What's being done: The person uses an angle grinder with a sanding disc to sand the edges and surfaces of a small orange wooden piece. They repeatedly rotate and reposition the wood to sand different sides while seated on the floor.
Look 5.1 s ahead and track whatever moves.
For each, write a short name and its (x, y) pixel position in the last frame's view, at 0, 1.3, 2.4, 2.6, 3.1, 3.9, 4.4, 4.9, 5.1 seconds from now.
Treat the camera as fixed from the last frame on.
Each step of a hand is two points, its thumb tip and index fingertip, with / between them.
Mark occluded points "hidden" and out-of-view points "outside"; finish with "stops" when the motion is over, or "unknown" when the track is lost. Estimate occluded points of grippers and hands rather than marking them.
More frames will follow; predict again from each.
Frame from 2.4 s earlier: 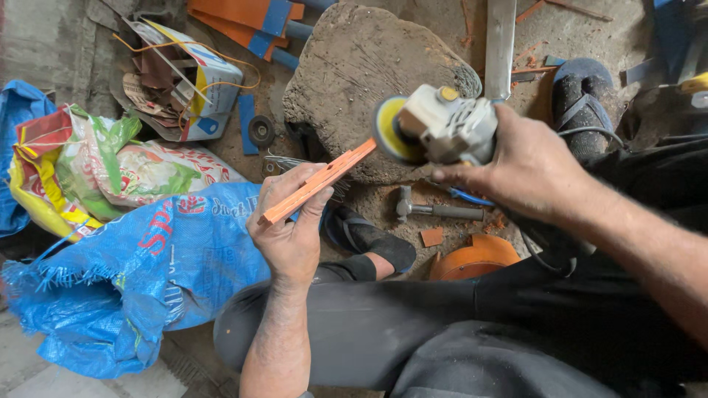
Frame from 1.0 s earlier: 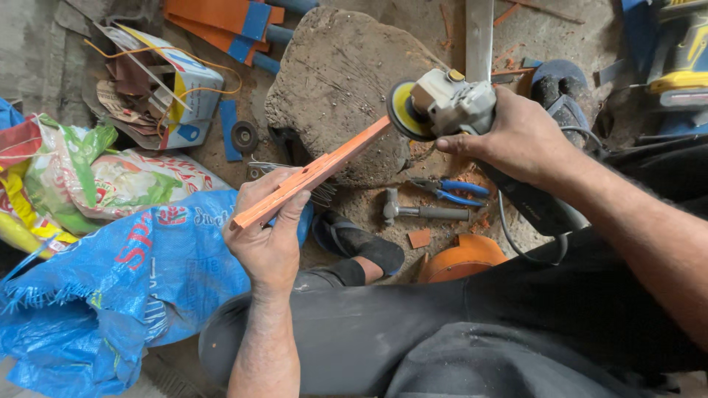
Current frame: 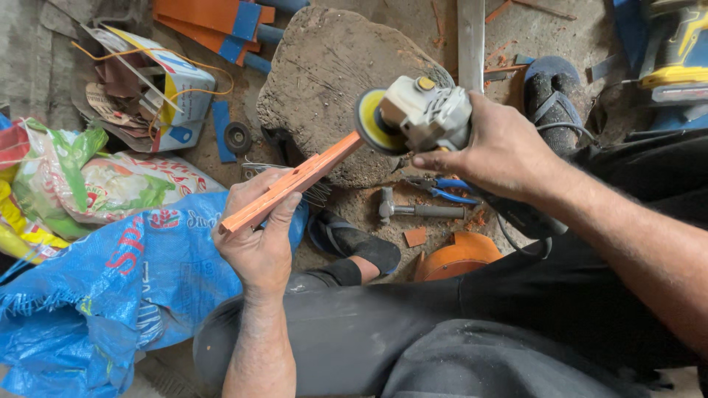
angle grinder with yellow sanding disc: (456, 133) (424, 163) (491, 113) (500, 102) (468, 121) (411, 170) (411, 172) (410, 133) (438, 125)
flat orange riveted sheath piece: (304, 175) (311, 174) (301, 147) (286, 130) (235, 126) (212, 137) (214, 147) (300, 165) (302, 203)
left hand: (298, 188)/(282, 176) (305, 193)/(284, 177) (275, 162)/(235, 149) (257, 140)/(237, 131) (226, 132)/(207, 107) (215, 149)/(183, 122) (222, 159)/(188, 130) (285, 173)/(274, 134) (286, 160)/(321, 134)
right hand: (412, 169)/(450, 108) (402, 210)/(439, 133) (449, 131)/(474, 91) (459, 125)/(488, 81) (432, 170)/(462, 91) (389, 217)/(414, 143) (386, 220)/(408, 142) (372, 179)/(403, 101) (388, 159)/(413, 82)

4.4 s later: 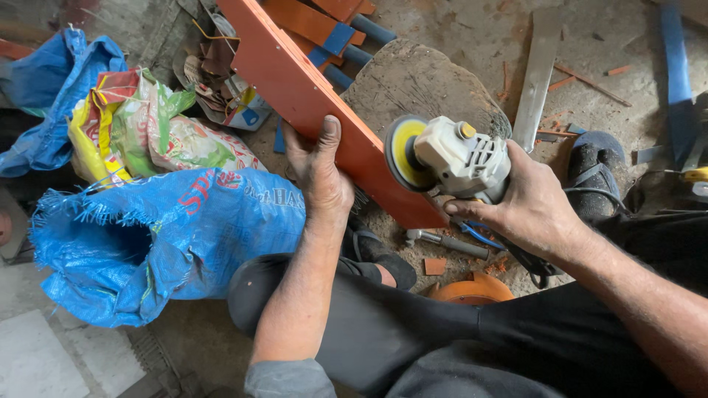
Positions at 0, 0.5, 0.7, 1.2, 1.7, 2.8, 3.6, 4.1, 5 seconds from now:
angle grinder with yellow sanding disc: (480, 177) (491, 141) (522, 137) (526, 134) (530, 135) (558, 132) (577, 133) (529, 139) (494, 135)
flat orange riveted sheath piece: (323, 113) (380, 151) (369, 185) (368, 182) (381, 182) (350, 108) (353, 109) (360, 104) (361, 106)
left hand: (331, 122)/(303, 96) (371, 151)/(364, 121) (368, 144)/(404, 130) (377, 132)/(408, 127) (383, 160)/(400, 159) (341, 109)/(336, 96) (329, 108)/(329, 89) (318, 101)/(298, 78) (330, 108)/(313, 86)
right hand: (448, 212)/(481, 153) (448, 172)/(490, 116) (473, 154)/(506, 100) (481, 154)/(516, 106) (489, 143)/(515, 105) (530, 137)/(542, 108) (548, 133)/(554, 114) (495, 145)/(511, 125) (458, 147)/(493, 114)

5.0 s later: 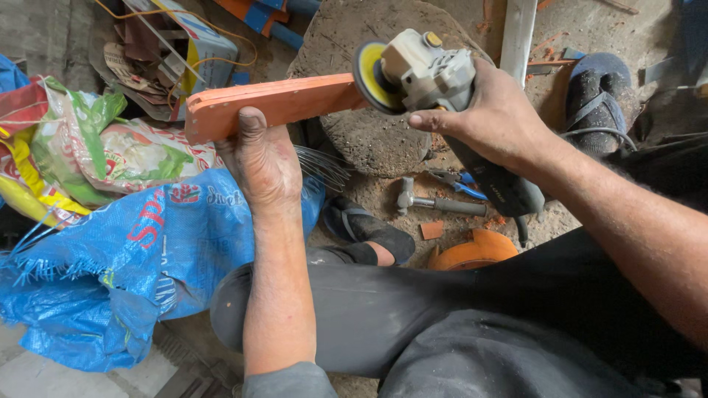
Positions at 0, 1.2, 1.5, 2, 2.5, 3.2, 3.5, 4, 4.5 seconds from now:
angle grinder with yellow sanding disc: (454, 102) (441, 100) (450, 99) (437, 95) (453, 93) (448, 96) (427, 102) (452, 95) (476, 94)
flat orange riveted sheath piece: (290, 102) (291, 107) (294, 109) (298, 115) (299, 110) (296, 111) (295, 115) (300, 113) (306, 104)
left hand: (251, 117)/(228, 91) (258, 126)/(236, 100) (263, 130)/(242, 109) (273, 136)/(258, 121) (266, 131)/(243, 109) (259, 133)/(241, 113) (266, 139)/(246, 117) (267, 139)/(249, 119) (267, 125)/(240, 98)
right hand: (413, 126)/(450, 73) (405, 131)/(439, 72) (406, 125)/(438, 68) (391, 129)/(423, 60) (411, 120)/(443, 60) (405, 127)/(436, 67) (399, 145)/(430, 71) (414, 127)/(446, 69) (432, 118)/(455, 74)

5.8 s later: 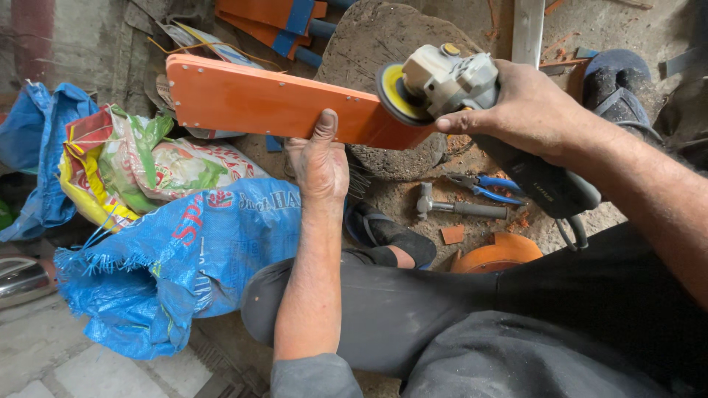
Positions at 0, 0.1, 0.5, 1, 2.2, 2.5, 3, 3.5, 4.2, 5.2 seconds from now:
angle grinder with yellow sanding disc: (478, 102) (467, 103) (475, 106) (491, 111) (475, 123) (511, 118) (492, 123) (501, 133) (547, 93) (539, 91)
flat orange riveted sheath piece: (304, 107) (315, 109) (323, 113) (297, 113) (258, 120) (246, 131) (253, 131) (247, 133) (341, 130) (287, 123)
left hand: (329, 117)/(307, 93) (336, 119)/(317, 94) (346, 125)/(328, 104) (311, 119)/(300, 100) (271, 127)/(259, 105) (241, 132)/(232, 114) (249, 132)/(240, 115) (245, 132)/(230, 109) (334, 119)/(326, 97) (278, 143)/(247, 113)
right hand: (440, 134)/(463, 95) (434, 139)/(463, 90) (435, 138)/(461, 90) (453, 136)/(470, 107) (441, 152)/(461, 114) (473, 137)/(493, 117) (455, 151)/(473, 123) (463, 152)/(481, 111) (493, 132)/(516, 60) (480, 137)/(527, 65)

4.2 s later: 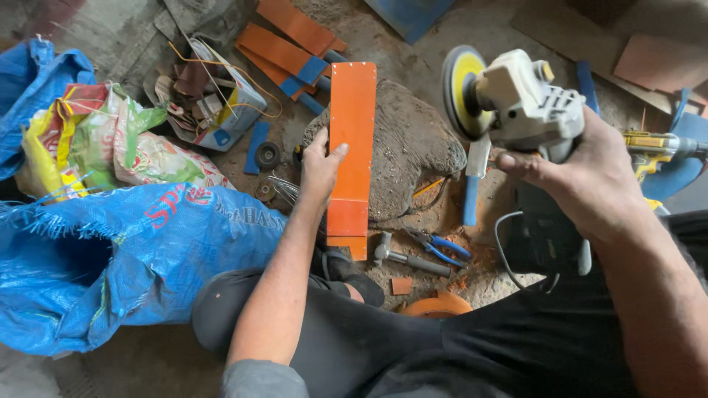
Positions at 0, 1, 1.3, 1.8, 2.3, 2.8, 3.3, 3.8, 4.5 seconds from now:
angle grinder with yellow sanding disc: (544, 144) (539, 140) (528, 148) (528, 160) (516, 155) (455, 166) (433, 171) (442, 166) (440, 169)
flat orange riveted sheath piece: (351, 155) (321, 128) (325, 137) (339, 149) (352, 153) (343, 148) (325, 155) (336, 154) (345, 152)
left hand: (347, 144)/(345, 125) (309, 143)/(290, 111) (264, 130)/(245, 78) (255, 148)/(266, 123) (286, 159)/(276, 131) (310, 164)/(301, 141) (330, 166)/(316, 147) (329, 169)/(314, 152) (309, 170)/(286, 153)
right hand: (503, 164)/(522, 118) (493, 164)/(529, 123) (485, 175)/(521, 127) (485, 185)/(519, 134) (476, 190)/(513, 137) (429, 202)/(457, 141) (408, 209)/(432, 150) (406, 203)/(433, 148) (414, 190)/(439, 145)

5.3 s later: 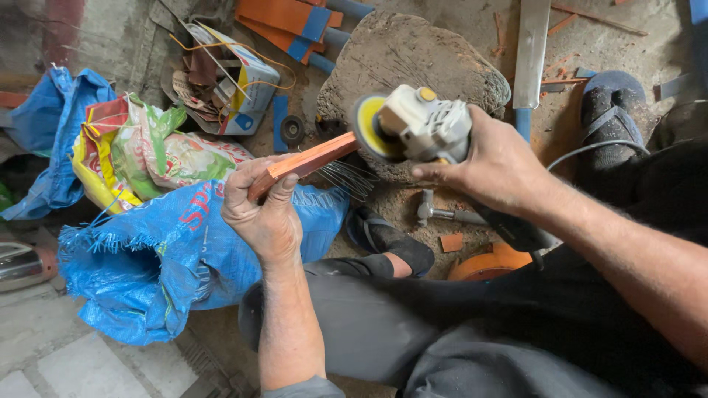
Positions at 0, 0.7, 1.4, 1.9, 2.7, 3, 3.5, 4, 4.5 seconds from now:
angle grinder with yellow sanding disc: (445, 146) (427, 154) (417, 170) (420, 165) (434, 153) (426, 157) (440, 150) (443, 148) (430, 152)
flat orange riveted sheath piece: (337, 148) (316, 156) (293, 171) (298, 170) (314, 161) (307, 165) (323, 156) (328, 154) (314, 158)
left hand: (298, 177)/(267, 169) (301, 175)/(271, 165) (308, 175)/(287, 168) (316, 174)/(295, 164) (313, 178)/(288, 169) (311, 174)/(288, 166) (313, 176)/(287, 168) (304, 176)/(276, 169) (303, 176)/(275, 169)
right hand: (416, 178)/(449, 121) (411, 196)/(437, 133) (393, 216)/(420, 146) (394, 215)/(420, 139) (403, 205)/(431, 133) (401, 204)/(426, 134) (403, 198)/(435, 126) (409, 185)/(443, 117) (411, 200)/(435, 132)

